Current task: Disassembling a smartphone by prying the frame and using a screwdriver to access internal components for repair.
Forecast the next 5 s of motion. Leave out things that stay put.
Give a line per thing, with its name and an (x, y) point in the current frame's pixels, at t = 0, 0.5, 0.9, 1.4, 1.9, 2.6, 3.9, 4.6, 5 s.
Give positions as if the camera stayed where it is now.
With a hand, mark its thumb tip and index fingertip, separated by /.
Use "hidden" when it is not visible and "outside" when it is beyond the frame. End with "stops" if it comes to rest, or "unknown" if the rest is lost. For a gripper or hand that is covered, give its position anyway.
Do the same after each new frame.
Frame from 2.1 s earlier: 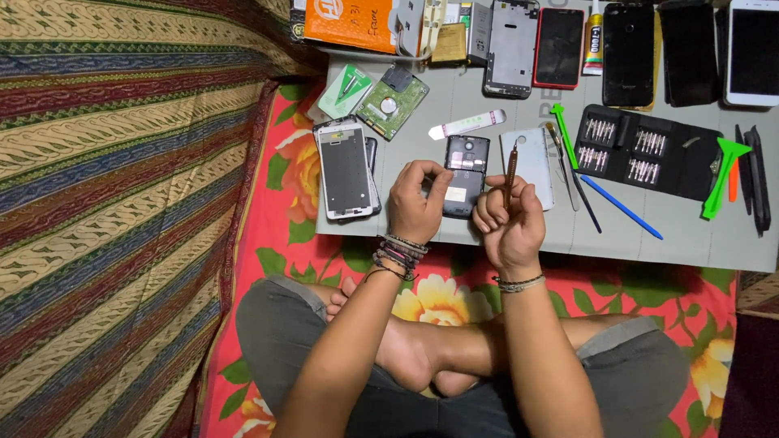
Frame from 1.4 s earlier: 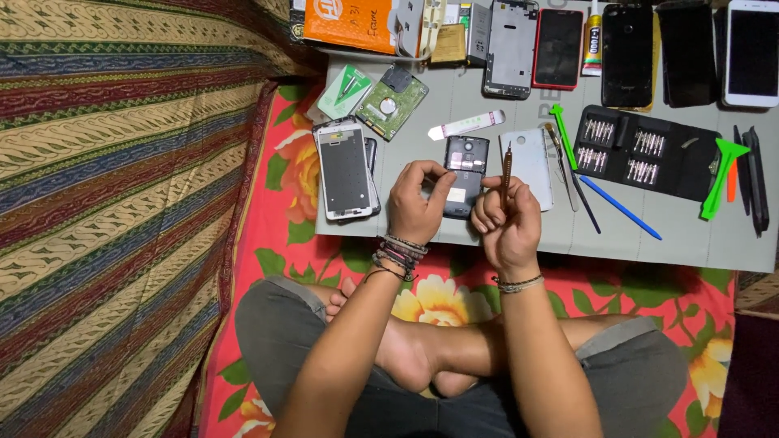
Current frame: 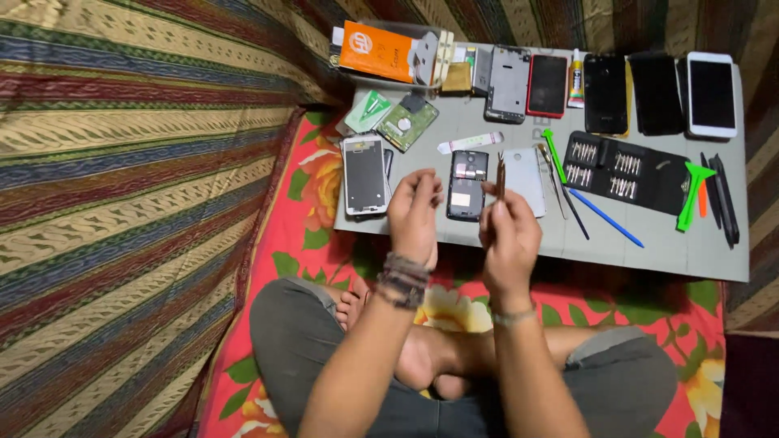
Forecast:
copper precision screwdriver: (500, 183) (468, 284) (478, 294) (487, 287) (485, 303) (487, 306) (507, 316) (486, 304) (481, 308)
left hand: (428, 178)/(431, 174) (427, 249)/(438, 237) (440, 262)/(452, 251) (439, 261)/(445, 251) (439, 268)/(441, 253) (442, 271)/(437, 244) (457, 298)/(443, 247) (448, 285)/(427, 230) (442, 283)/(419, 237)
right hand: (501, 204)/(486, 188) (470, 309)/(477, 278) (481, 315)/(484, 285) (499, 321)/(507, 297) (499, 336)/(496, 316) (504, 338)/(497, 320) (514, 319)/(510, 318) (492, 307)/(486, 308) (480, 316)/(485, 307)

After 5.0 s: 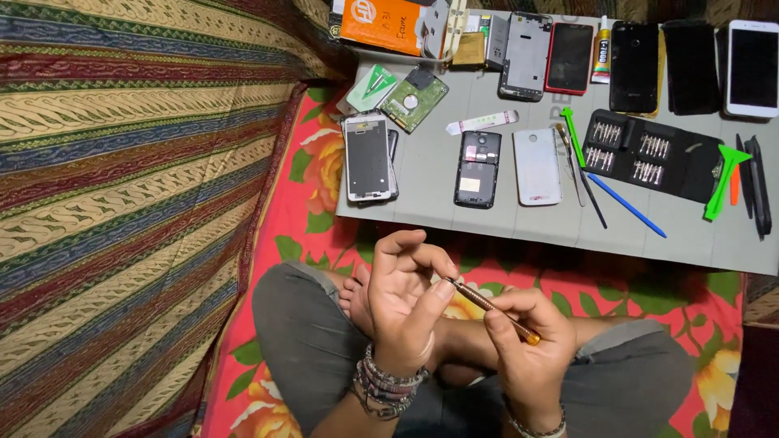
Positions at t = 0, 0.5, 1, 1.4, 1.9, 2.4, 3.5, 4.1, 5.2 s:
copper precision screwdriver: (489, 308) (473, 295) (475, 293) (475, 288) (562, 213) (559, 163) stops
left hand: (446, 285)/(422, 234) (434, 271)/(417, 228) (440, 265)/(425, 234) (423, 250)/(411, 226) (429, 200)/(415, 187) (467, 158)/(465, 131) (470, 154)/(471, 130) (474, 145)/(480, 122) (480, 155)/(486, 146)
right hand: (488, 317)/(493, 307) (466, 307)/(479, 291) (469, 301)/(478, 289) (472, 298)/(478, 286) (559, 210)/(564, 211) (551, 160)/(562, 162) stops

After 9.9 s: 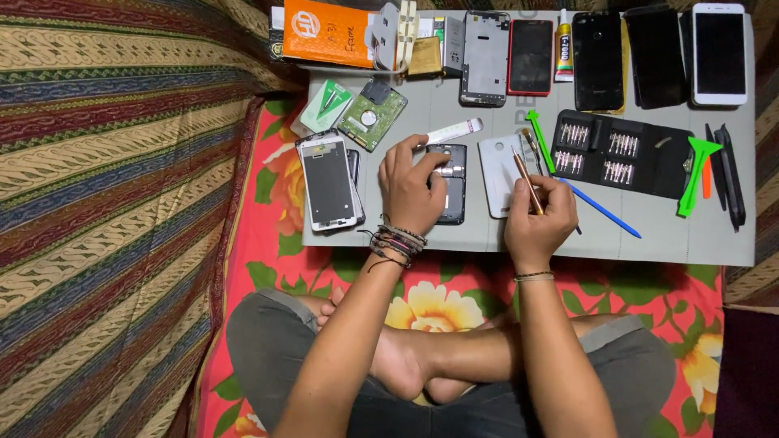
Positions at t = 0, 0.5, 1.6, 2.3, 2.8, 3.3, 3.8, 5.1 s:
copper precision screwdriver: (527, 181) (527, 182) (525, 181) (526, 181) (526, 182) (527, 182) (528, 181) (549, 172)
left hand: (436, 175)/(448, 160) (433, 174)/(445, 154) (436, 172)/(443, 150) (437, 174)/(445, 154) (443, 177)/(451, 158) (441, 174)/(448, 147) (440, 174)/(448, 149) (417, 164)/(428, 148)
right hand: (522, 178)/(530, 180) (521, 180)/(529, 182) (521, 178)/(529, 181) (522, 178)/(530, 181) (522, 178)/(530, 182) (523, 178)/(531, 182) (523, 178)/(531, 180) (545, 182)/(540, 174)

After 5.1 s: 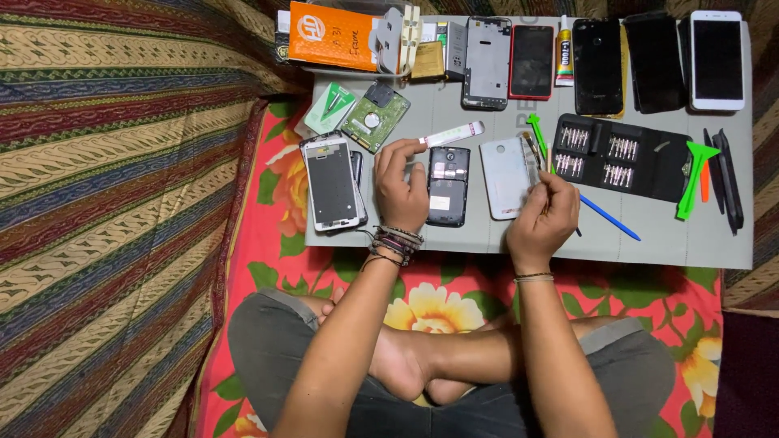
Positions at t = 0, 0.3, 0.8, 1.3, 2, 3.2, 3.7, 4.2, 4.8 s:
copper precision screwdriver: (548, 174) (548, 175) (547, 174) (544, 174) (544, 173) (501, 180) (502, 182) (509, 178) (511, 179)
left hand: (417, 165)/(429, 149) (432, 166)/(441, 151) (446, 170)/(447, 162) (447, 170)/(450, 166) (444, 177)/(448, 173) (454, 240)/(444, 198) (470, 232)/(423, 186) (448, 221)/(417, 181) (447, 219)/(413, 180)
right hand: (544, 184)/(538, 176) (539, 186)/(527, 178) (536, 187)/(524, 178) (536, 187)/(525, 178) (535, 187)/(524, 178) (471, 204)/(483, 178) (478, 200)/(485, 178) (486, 195)/(491, 176) (488, 195)/(492, 176)

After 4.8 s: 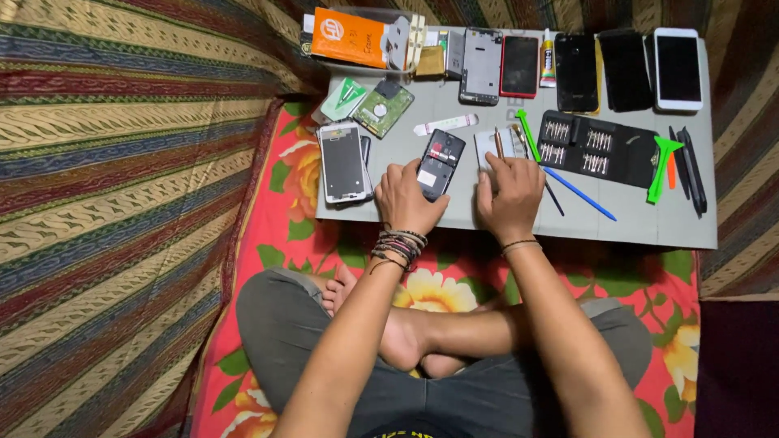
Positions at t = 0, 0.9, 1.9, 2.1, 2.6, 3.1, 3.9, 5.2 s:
copper precision screwdriver: (502, 156) (506, 149) (508, 141) (510, 139) (485, 151) (458, 165) stops
black smartphone with exposed back: (438, 164) (441, 155) (449, 158) (443, 154) (402, 188) (394, 210) (396, 200) (413, 166)
tiny black phone component: hidden hidden hidden (447, 171) (447, 171) (447, 171) hidden (451, 229)
left hand: (446, 194)/(416, 161) (437, 188)/(419, 166) (430, 174)/(426, 176) (430, 173)/(422, 177) (407, 218)/(397, 214) (375, 235)/(385, 237) (399, 229)/(399, 224) (446, 235)/(449, 229)
right hand: (481, 171)/(485, 154) (486, 168)/(491, 151) (489, 162)/(493, 148) (489, 163)/(495, 147) (465, 185)/(472, 154) (441, 199)/(460, 166) (452, 192)/(455, 187) (461, 238)/(465, 237)

